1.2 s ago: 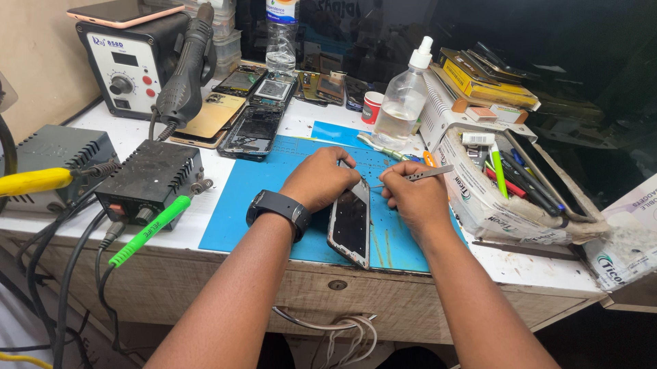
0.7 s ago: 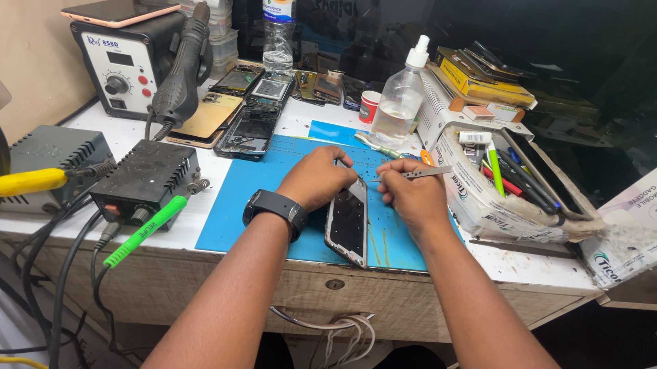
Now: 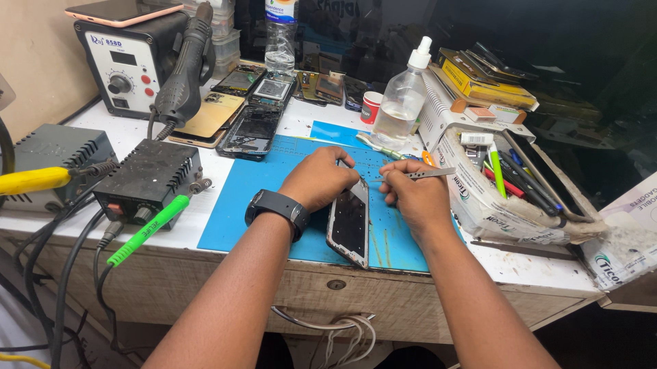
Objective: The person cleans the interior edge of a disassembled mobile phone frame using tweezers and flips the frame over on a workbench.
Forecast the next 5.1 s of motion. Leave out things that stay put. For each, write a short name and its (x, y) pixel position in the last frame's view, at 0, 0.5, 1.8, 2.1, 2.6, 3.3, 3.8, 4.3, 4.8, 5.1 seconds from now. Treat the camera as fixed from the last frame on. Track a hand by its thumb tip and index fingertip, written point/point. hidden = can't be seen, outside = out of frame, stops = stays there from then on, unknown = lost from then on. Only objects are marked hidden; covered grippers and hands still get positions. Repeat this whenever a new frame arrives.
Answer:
right hand: (388, 174)/(382, 172) (384, 173)/(380, 178) (384, 174)/(380, 177) (384, 174)/(381, 178) (395, 176)/(385, 167) (393, 168)/(393, 173) (393, 168)/(396, 168) (392, 169)/(395, 169) (401, 166)/(403, 163) (405, 164)/(406, 160)

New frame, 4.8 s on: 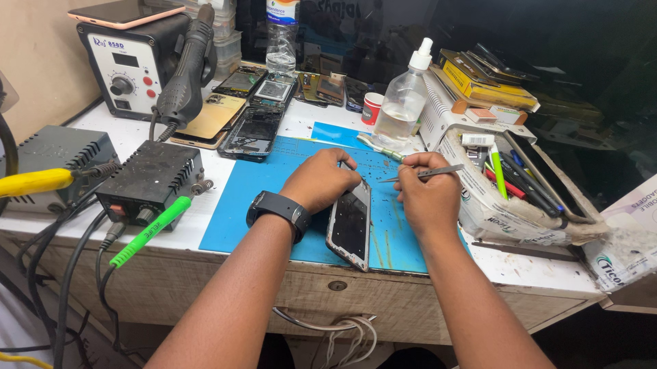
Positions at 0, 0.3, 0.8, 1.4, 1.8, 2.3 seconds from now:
disassembled phone frame: (350, 222) (349, 222) (349, 223) (359, 209) (378, 146) (342, 134)
metal tweezers: (423, 174) (426, 174) (426, 173) (417, 166) (444, 162) (415, 169)
left hand: (357, 181)/(353, 170) (355, 182)/(352, 170) (356, 181)/(352, 170) (367, 173)/(372, 136) (372, 185)/(375, 145) (347, 162)/(352, 163)
right hand: (402, 167)/(404, 164) (406, 165)/(408, 161) (406, 161)/(408, 159) (384, 175)/(400, 151) (419, 155)/(435, 144) (400, 157)/(392, 150)

